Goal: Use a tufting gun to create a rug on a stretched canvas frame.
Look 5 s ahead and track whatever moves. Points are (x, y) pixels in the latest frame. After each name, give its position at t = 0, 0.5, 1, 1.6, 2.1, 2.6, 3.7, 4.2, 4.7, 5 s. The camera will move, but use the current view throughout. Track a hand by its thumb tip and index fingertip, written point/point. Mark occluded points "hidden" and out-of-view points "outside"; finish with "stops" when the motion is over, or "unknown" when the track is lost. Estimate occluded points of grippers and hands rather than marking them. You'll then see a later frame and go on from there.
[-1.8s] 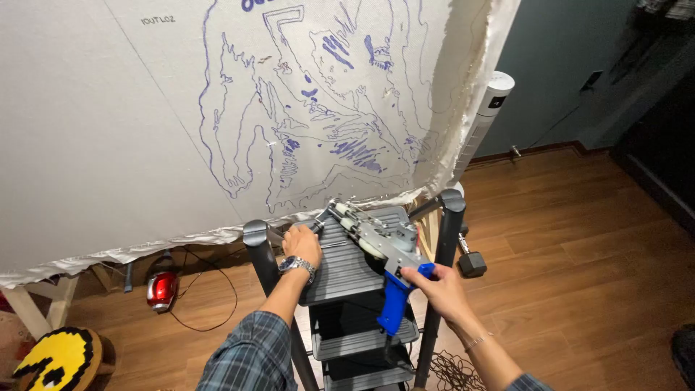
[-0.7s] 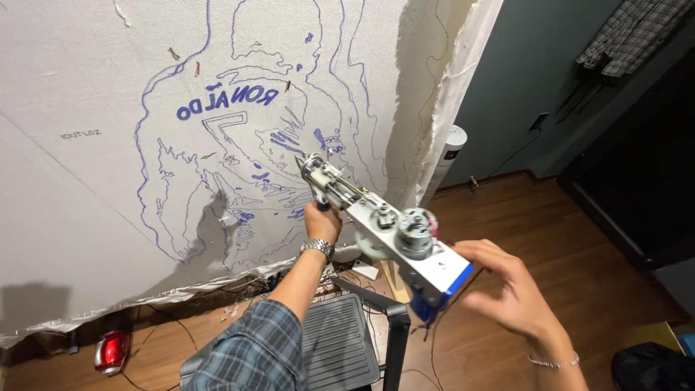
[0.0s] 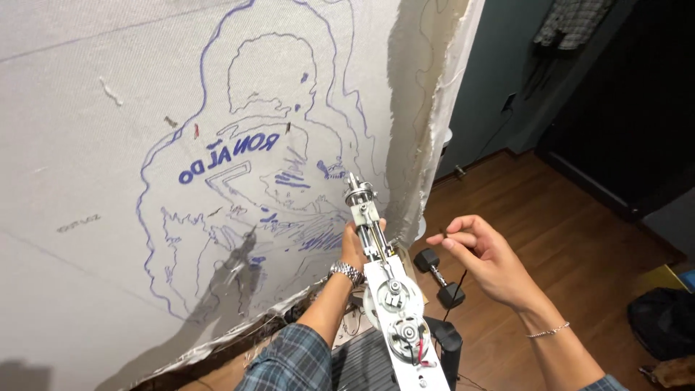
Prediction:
tufting gun with blue handle: (389, 288) (377, 297) (365, 275) (337, 297) (306, 319) (283, 317) (310, 322) (319, 318) (331, 305) (332, 304)
dark brown yarn strand: (460, 278) (438, 264) (415, 191) (353, 188) (267, 191) (240, 169) (249, 130) (255, 122) (290, 102) (334, 144)
left hand: (356, 217)/(372, 217) (379, 232)/(374, 247) (375, 219)/(362, 236) (344, 233)/(337, 242) (300, 231)/(299, 250) (287, 210)/(275, 237) (319, 216)/(313, 233) (305, 206)/(326, 213) (329, 201)/(335, 216) (318, 189)/(330, 203)
right hand: (449, 241)/(447, 233) (430, 224)/(423, 226) (389, 163)/(381, 163) (320, 149)/(313, 153) (269, 173)/(267, 167) (250, 153)/(247, 148) (254, 127)/(269, 91) (235, 126)/(254, 91) (284, 63)/(280, 83) (352, 101)/(346, 107)

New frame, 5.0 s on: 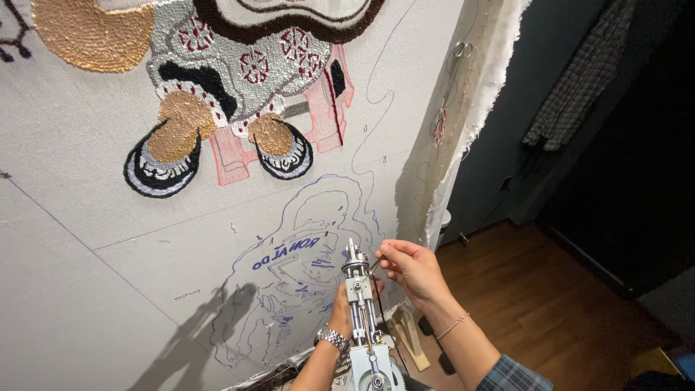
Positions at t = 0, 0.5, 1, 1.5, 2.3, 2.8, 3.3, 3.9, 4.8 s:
tufting gun with blue handle: (369, 348) (390, 342) (391, 343) (383, 340) (326, 290) (319, 299) (313, 307) (342, 363) outside
dark brown yarn strand: (376, 266) (399, 254) (415, 260) (397, 283) (348, 294) (343, 303) (339, 311) (345, 312) (348, 336)
small metal scissors: (460, 58) (460, 58) (460, 58) (460, 58) (460, 58) (474, 62) (445, 88) (343, 245) (371, 304)
wire threader with red and white tassel: (440, 126) (440, 126) (440, 126) (440, 126) (440, 126) (449, 132) (426, 129) (346, 292) (340, 359)
left hand: (361, 276)/(368, 286) (392, 286)/(401, 282) (393, 288)/(396, 283) (369, 267)/(390, 269) (349, 301)/(344, 295) unknown
right hand: (386, 247)/(382, 245) (415, 219)/(405, 214) (425, 269)/(415, 256) (402, 284)/(393, 281) (443, 148)/(442, 148) (457, 82)/(462, 85) (427, 109)/(428, 116) (339, 261)/(343, 268) (379, 315)/(369, 314)

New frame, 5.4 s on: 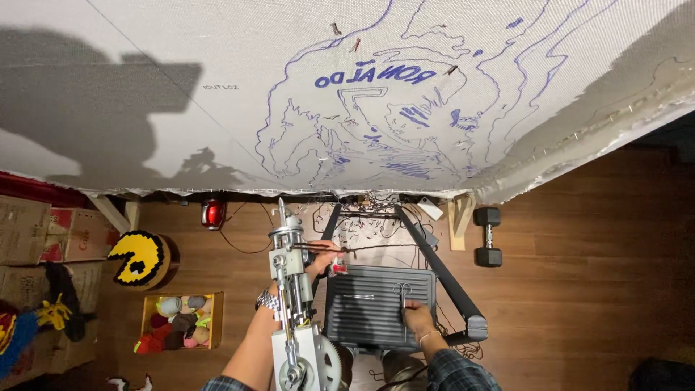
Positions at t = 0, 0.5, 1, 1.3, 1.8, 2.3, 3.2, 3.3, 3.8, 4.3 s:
tufting gun with blue handle: (295, 329) (327, 321) (330, 320) (346, 316) (351, 308) (349, 310) (346, 303) (346, 303) (332, 298) (334, 299)
dark brown yarn strand: (369, 248) (374, 255) (370, 251) (385, 262) (393, 253) (390, 254) (389, 236) (389, 237) (368, 229) (338, 241)
small metal scissors: (404, 298) (396, 319) stops
wire threader with red and white tassel: (339, 264) (367, 268) (369, 345) (367, 322) (367, 292) (364, 286) (335, 342) (328, 347) (289, 197) (295, 175)
left hand: (336, 252)/(340, 256) (370, 259)/(371, 262) (374, 263)/(376, 253) (367, 221)/(386, 237) (365, 205)/(389, 222) (361, 204)/(393, 227) (361, 203)/(384, 217) (364, 201)/(380, 216) (344, 194)/(373, 211) (354, 205)/(366, 207)
right hand: (401, 308)/(399, 306) (392, 215)/(384, 198) (403, 197)/(380, 186) (366, 209)/(352, 193) (374, 191)/(361, 182) (374, 191)/(358, 185) (331, 195)/(320, 184) (327, 191)/(320, 185) (374, 207)/(367, 188) (347, 246)/(350, 228)

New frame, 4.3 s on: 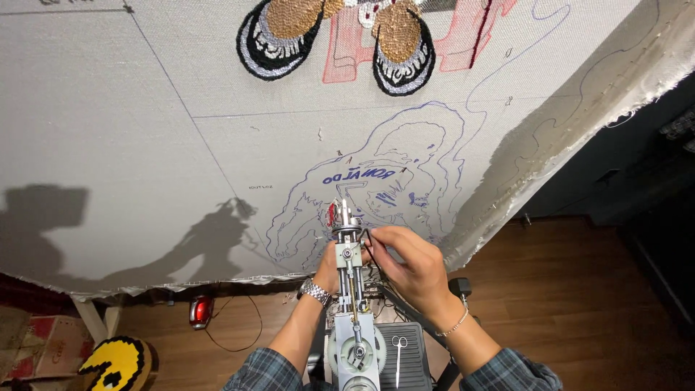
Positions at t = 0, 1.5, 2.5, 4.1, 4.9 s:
tufting gun with blue handle: (354, 319) (363, 314) (373, 316) (355, 304) hidden
dark brown yarn strand: (369, 241) (370, 241) (389, 246) (382, 267) hidden
wire threader with red and white tassel: (332, 214) (340, 224) (365, 219) (441, 265) (485, 170)
left hand: (359, 242)/(367, 244) (353, 235)/(372, 234) (373, 239)/(387, 241) (355, 234)/(370, 241) unknown
right hand: (374, 244)/(376, 231) (362, 219)/(362, 206) (381, 204)/(368, 206) (491, 190)/(485, 190) (521, 126)/(524, 123)

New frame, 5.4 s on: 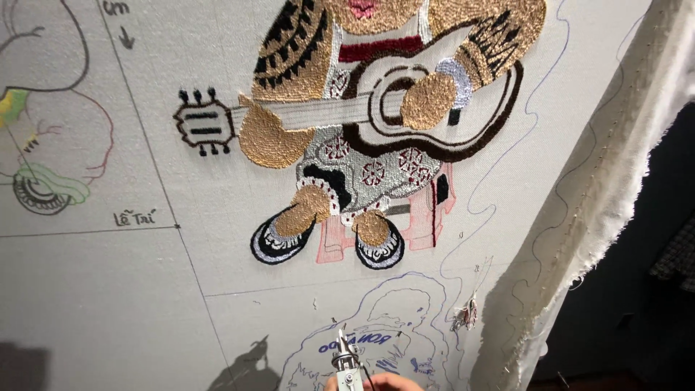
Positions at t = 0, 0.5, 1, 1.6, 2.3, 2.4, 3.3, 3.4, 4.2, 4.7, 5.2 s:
tufting gun with blue handle: hidden hidden (399, 349) (395, 346) (443, 352) (458, 353) (519, 357) (522, 358) (511, 344) (518, 336) (514, 331)
dark brown yarn strand: hidden (387, 352) (347, 293) (523, 375) outside outside (343, 315) (343, 318) (354, 317) (323, 310) (461, 382)

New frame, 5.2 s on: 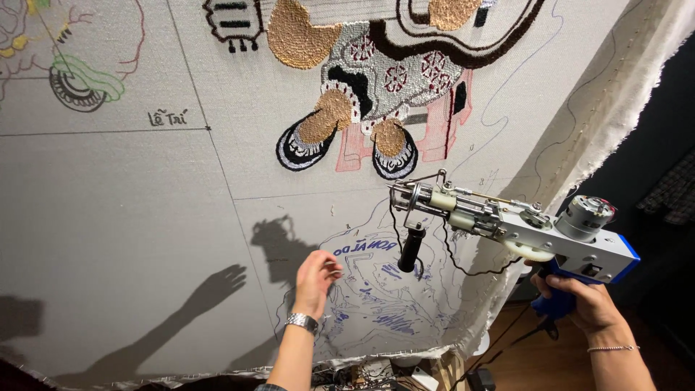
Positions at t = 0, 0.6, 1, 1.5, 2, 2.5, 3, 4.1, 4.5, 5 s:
tufting gun with blue handle: (516, 230) (492, 220) (487, 216) (461, 206) (443, 202) (440, 201) (442, 196) (466, 196) (518, 171) (583, 82)
dark brown yarn strand: (467, 272) (457, 270) (460, 254) (561, 270) (569, 279) (572, 284) (448, 296) (402, 268) (434, 242) (462, 180)
left hand: (321, 255)/(328, 259) (422, 231)/(411, 254) (418, 231)/(406, 256) (396, 228)/(389, 243) (380, 226)/(371, 243) (378, 224)/(369, 243) (376, 229)/(376, 207) (402, 213)/(408, 216) (439, 182)/(445, 186) (482, 104)/(474, 113)
right hand: (553, 279)/(543, 264) (530, 265)/(514, 254) (554, 263)/(528, 255) (623, 276)/(582, 288) (651, 293)/(617, 306) (653, 300)/(623, 314) (576, 269)/(550, 293) (534, 223)/(510, 234) (549, 218)/(539, 224) (611, 137)/(625, 101)

